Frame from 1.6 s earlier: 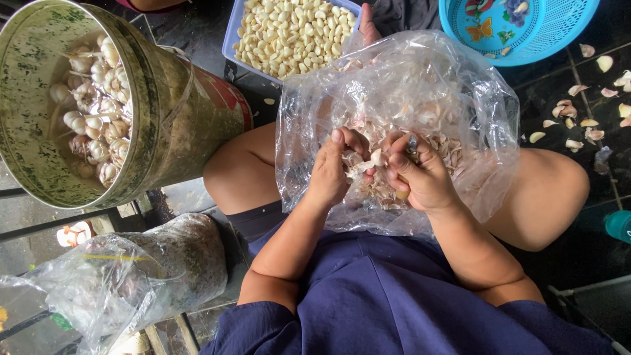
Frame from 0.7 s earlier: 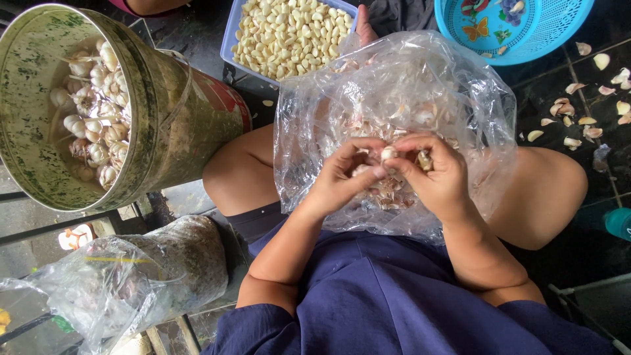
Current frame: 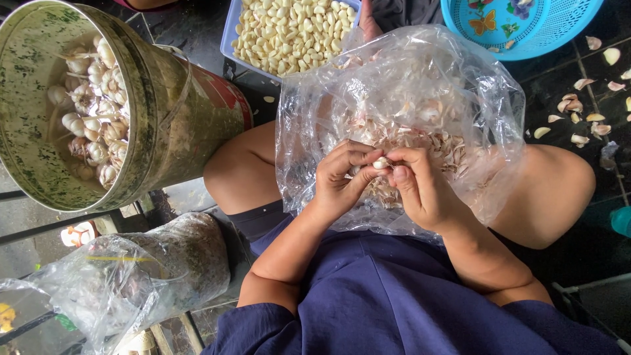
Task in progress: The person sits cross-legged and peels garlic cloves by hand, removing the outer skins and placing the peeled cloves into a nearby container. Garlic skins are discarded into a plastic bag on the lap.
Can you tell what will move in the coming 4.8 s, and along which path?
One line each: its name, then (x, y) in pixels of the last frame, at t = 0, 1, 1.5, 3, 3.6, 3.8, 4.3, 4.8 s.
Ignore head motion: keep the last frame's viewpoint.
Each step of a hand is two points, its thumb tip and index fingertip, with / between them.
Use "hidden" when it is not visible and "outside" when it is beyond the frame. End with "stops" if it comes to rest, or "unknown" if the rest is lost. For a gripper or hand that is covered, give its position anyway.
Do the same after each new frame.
small paring knife: hidden (402, 150) (406, 145) hidden hidden hidden (433, 163) (428, 162)
partial garlic bulb: hidden (360, 172) (358, 172) (375, 163) (384, 173) (386, 175) (400, 171) (394, 164)
small white garlic clove: hidden hidden hidden hidden hidden hidden (389, 158) (380, 145)
left hand: (388, 171)/(381, 154) (387, 172)/(381, 139) (383, 170)/(380, 150) (375, 172)/(355, 118) (380, 178)/(378, 123) (379, 179)/(381, 125) (384, 164)/(390, 144) (371, 158)/(382, 147)
right hand: (401, 170)/(391, 158) (416, 150)/(404, 145) (419, 144)/(407, 138) (607, 89)/outside (391, 177)/(392, 159) (390, 178)/(396, 166) (395, 175)/(415, 163) (392, 163)/(396, 147)

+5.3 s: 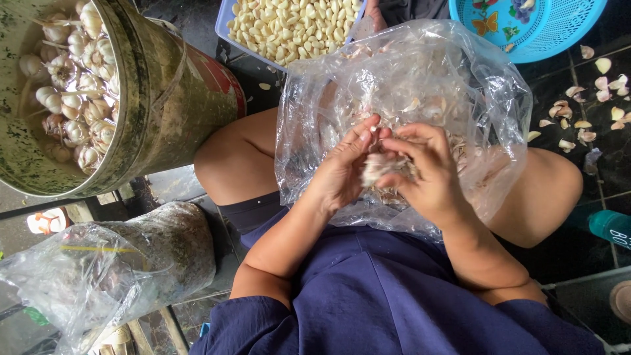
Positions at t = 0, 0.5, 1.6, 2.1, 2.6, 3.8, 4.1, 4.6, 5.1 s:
partial garlic bulb: (380, 171) hidden hidden hidden hidden hidden hidden hidden (363, 174)
small white garlic clove: (374, 130) (388, 149) (394, 161) (390, 164) (381, 152) (384, 162) (385, 168) (382, 154) (380, 155)
left hand: (367, 139)/(379, 122) (383, 153)/(385, 143) (394, 169)/(395, 154) (383, 171)/(387, 156) (377, 164)/(375, 150) (379, 166)/(379, 156) (385, 171)/(384, 158) (384, 167)/(382, 150) (360, 146)/(375, 158)
right hand: (387, 174)/(397, 137) (404, 160)/(396, 141) (414, 155)/(400, 159) (429, 147)/(414, 145) (397, 166)/(394, 153) (401, 165)/(391, 155) (405, 159)/(392, 158) (399, 159)/(392, 151) (419, 159)/(405, 154)

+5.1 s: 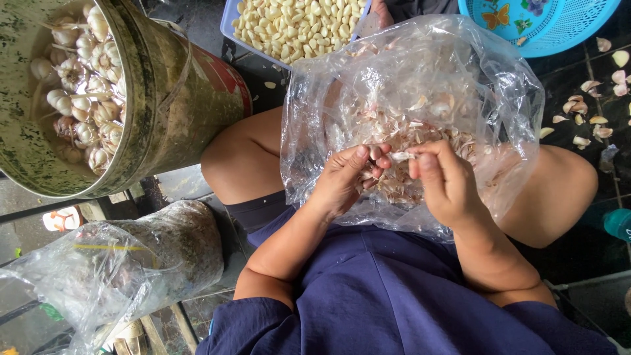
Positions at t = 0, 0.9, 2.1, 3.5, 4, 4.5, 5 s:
partial garlic bulb: (368, 174) hidden (287, 92) hidden hidden hidden hidden
slender white garlic clove: hidden hidden hidden (403, 163) (398, 157) (400, 158) (388, 152)
left hand: (365, 145)/(380, 157) (373, 149)/(381, 156) (285, 53)/(287, 20) (405, 174)/(399, 164) (403, 166)/(405, 149) (399, 166)/(401, 150) (386, 161)/(383, 147)
right hand: (425, 158)/(411, 152) (396, 168)/(386, 157) (395, 154)/(407, 128) (421, 167)/(408, 160) (412, 164)/(406, 157) (425, 146)/(415, 144) (407, 160)/(399, 154)

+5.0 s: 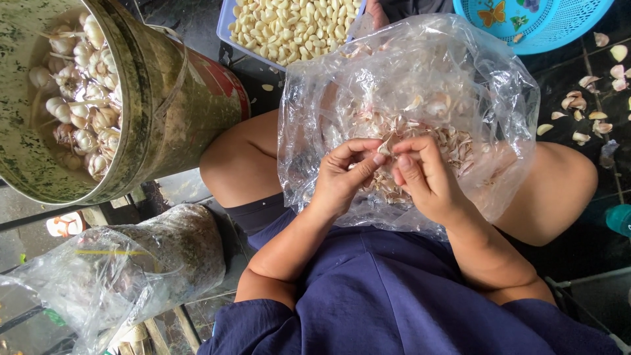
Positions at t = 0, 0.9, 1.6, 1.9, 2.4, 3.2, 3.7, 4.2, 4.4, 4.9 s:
small paring knife: hidden hidden hidden hidden hidden (414, 147) (413, 150) (424, 155) (418, 158) (405, 167)
partial garlic bulb: hidden hidden hidden hidden hidden hidden (348, 116) (387, 145) (394, 157) hidden
slender white garlic clove: (385, 149) (390, 150) (382, 150) (389, 159) (387, 156) (321, 57) hidden hidden hidden hidden
left hand: (383, 159)/(380, 144) (389, 162)/(383, 145) (384, 160)/(380, 147) (390, 168)/(388, 155) (392, 164)/(392, 148) (317, 79)/(307, 47) (346, 131)/(348, 79) (383, 151)/(388, 126) (390, 156)/(393, 140) (364, 132)/(373, 118)
right hand: (403, 157)/(396, 151) (404, 156)/(397, 147) (406, 160)/(404, 140) (401, 153)/(399, 153) (402, 152)/(403, 155) (396, 145)/(393, 138) (394, 150)/(391, 135) (397, 153)/(402, 134) (391, 158)/(394, 134) (381, 164)/(386, 146)

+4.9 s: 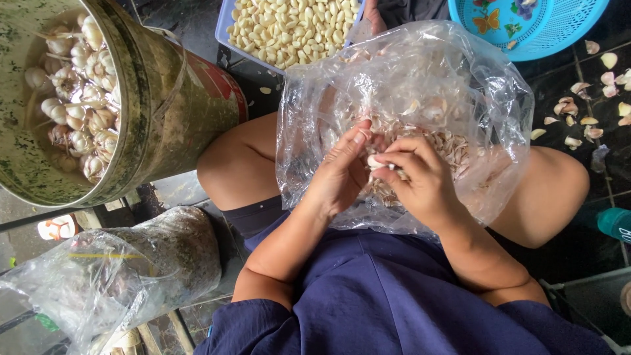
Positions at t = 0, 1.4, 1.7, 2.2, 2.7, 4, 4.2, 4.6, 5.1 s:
partial garlic bulb: hidden hidden hidden hidden (366, 174) (370, 158) (370, 156) (388, 158) (392, 159)
yellow-brown garlic clove: (377, 162) (393, 160) (397, 167) (395, 160) (394, 164) (440, 141) hidden hidden hidden
left hand: (362, 139)/(370, 125) (398, 167)/(390, 156) (399, 172)/(393, 167) (394, 167)/(398, 151) (396, 170)/(396, 153) (376, 163)/(389, 137) (373, 168)/(380, 133) (391, 167)/(396, 135) (388, 164)/(395, 154)
right hand: (379, 170)/(383, 152) (411, 164)/(399, 154) (410, 166)/(403, 163) (412, 161)/(405, 158) (418, 162)/(407, 161) (464, 141)/(461, 139) (615, 108)/(612, 105) (423, 168)/(427, 145) (395, 164)/(394, 150)

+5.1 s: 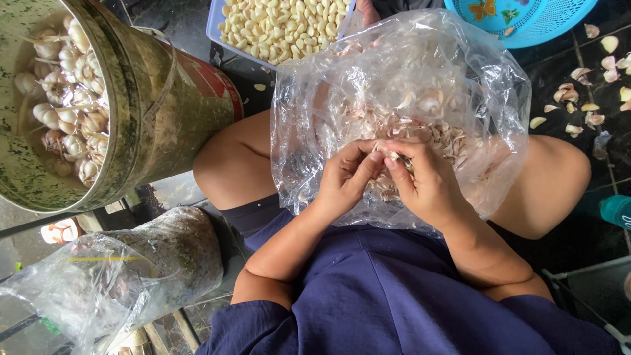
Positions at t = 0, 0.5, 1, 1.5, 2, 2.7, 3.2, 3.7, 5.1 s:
small paring knife: hidden hidden (446, 122) (424, 155) (428, 153) hidden hidden hidden hidden
partial garlic bulb: (385, 152) (384, 158) (372, 157) (371, 151) hidden hidden hidden hidden hidden
plump white garlic clove: hidden hidden hidden hidden (398, 149) (383, 153) (385, 161) (386, 174) (384, 160)
left hand: (381, 157)/(388, 147) (391, 167)/(388, 146) (372, 159)/(385, 142) (369, 156)/(377, 139) (364, 152)/(378, 136) (378, 152)/(388, 147) (387, 169)/(382, 155) (387, 179)/(381, 172) (381, 166)/(377, 158)
right hand: (388, 157)/(387, 142) (394, 157)/(394, 145) (431, 128)/(420, 124) (395, 155)/(416, 120) (398, 161)/(401, 143) (404, 162)/(395, 145) (404, 165)/(391, 153) (403, 180)/(393, 168) (402, 166)/(394, 156)

